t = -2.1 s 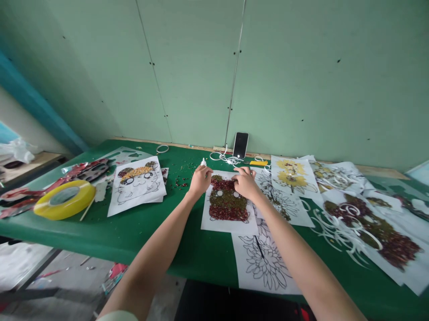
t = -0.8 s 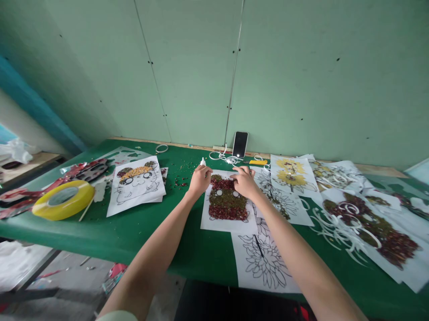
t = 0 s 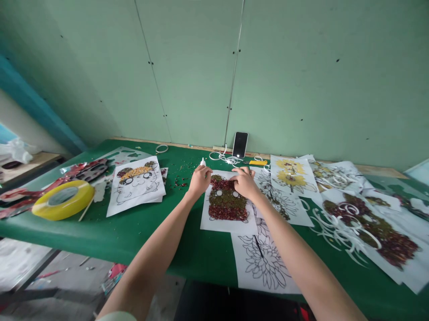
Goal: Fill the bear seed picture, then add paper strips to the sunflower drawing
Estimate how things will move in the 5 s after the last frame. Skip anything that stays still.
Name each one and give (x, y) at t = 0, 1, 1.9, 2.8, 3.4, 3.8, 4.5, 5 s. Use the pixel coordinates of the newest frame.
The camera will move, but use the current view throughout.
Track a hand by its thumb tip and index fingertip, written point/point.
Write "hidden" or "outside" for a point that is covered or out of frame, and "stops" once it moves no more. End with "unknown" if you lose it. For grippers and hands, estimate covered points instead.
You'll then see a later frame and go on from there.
right hand: (237, 182)/(229, 182) (231, 183)/(222, 180) (230, 182)/(222, 179) (230, 182)/(223, 180) (229, 182)/(222, 181) (230, 180)/(225, 180) (229, 182)/(222, 180) (227, 182)/(222, 182)

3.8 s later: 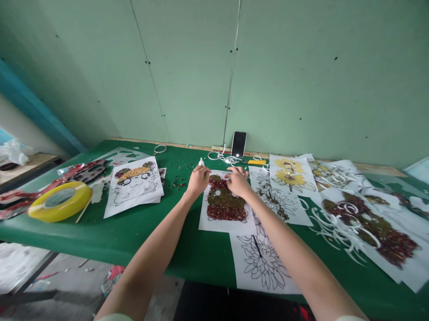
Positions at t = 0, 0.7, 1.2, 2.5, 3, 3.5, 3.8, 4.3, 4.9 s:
right hand: (229, 180)/(223, 180) (227, 182)/(220, 180) (225, 182)/(220, 182) (222, 179)/(216, 178) stops

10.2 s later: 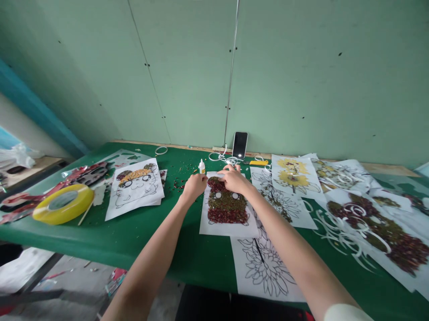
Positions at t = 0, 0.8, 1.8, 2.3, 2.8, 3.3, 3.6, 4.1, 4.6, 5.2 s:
right hand: (227, 180)/(219, 185) (227, 181)/(217, 184) (224, 180)/(214, 182) (225, 213)/(214, 202) (222, 215)/(215, 207) (223, 214)/(213, 206) (222, 213)/(214, 207) (219, 211)/(212, 207) (217, 215)/(208, 207) (220, 211)/(213, 207)

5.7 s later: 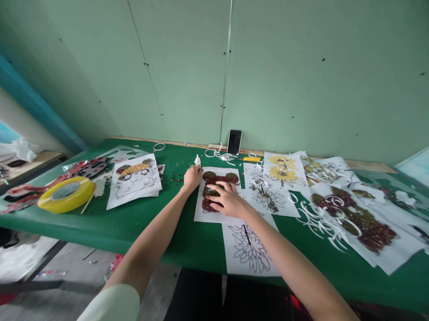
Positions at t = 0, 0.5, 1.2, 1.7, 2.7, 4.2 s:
left hand: (199, 171)/(203, 172) (200, 173)/(204, 172) (203, 189)/(205, 174) stops
right hand: (211, 204)/(206, 199) (214, 202)/(206, 197) (213, 203)/(206, 200) (217, 201)/(210, 194) (225, 195)/(218, 191) (229, 196)/(219, 194)

